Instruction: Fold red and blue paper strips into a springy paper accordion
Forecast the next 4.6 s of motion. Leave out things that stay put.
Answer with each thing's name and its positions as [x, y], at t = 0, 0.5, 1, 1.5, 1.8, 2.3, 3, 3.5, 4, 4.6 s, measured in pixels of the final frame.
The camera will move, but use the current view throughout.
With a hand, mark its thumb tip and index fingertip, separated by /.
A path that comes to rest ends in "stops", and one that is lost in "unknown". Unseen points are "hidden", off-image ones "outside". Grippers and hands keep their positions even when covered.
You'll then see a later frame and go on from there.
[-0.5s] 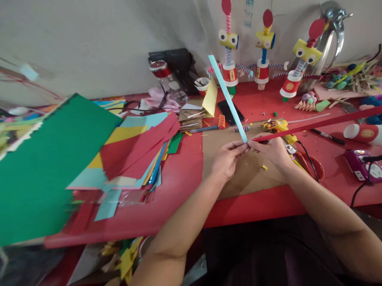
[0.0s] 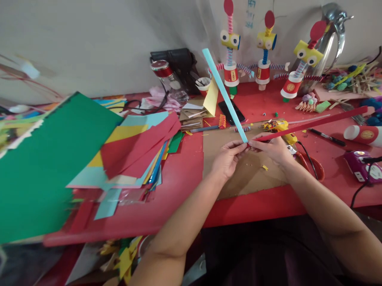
light blue paper strip: [226, 97] [209, 117] [218, 137] [197, 146] [202, 148] [173, 185] [180, 153] [185, 150] [191, 182] [296, 179]
red paper strip: [312, 125] [275, 106] [259, 91] [252, 91] [246, 87] [316, 121] [261, 74] [249, 100] [245, 101] [239, 95]
left hand: [249, 145]/[243, 143] [247, 144]/[242, 142] [246, 139]/[242, 143] [250, 142]/[245, 141] [252, 144]/[244, 143] [246, 144]/[243, 144] [249, 143]/[242, 144] [246, 146]/[242, 134] [246, 148]/[244, 140] [245, 142]/[241, 142]
right hand: [245, 142]/[251, 144] [246, 140]/[248, 144] [246, 141]/[247, 145] [247, 140]/[247, 144] [246, 142]/[246, 144] [246, 144]/[248, 143] [246, 141]/[247, 144] [246, 143]/[249, 145] [246, 144]/[249, 146] [241, 149]/[239, 146]

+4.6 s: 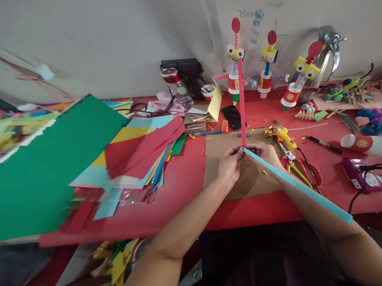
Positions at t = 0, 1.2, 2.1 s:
light blue paper strip: [295, 184] [294, 128] [261, 103]
red paper strip: [242, 103] [229, 115] [195, 139]
right hand: [243, 154]/[241, 151] [244, 147]/[247, 153] [248, 145]/[247, 150]

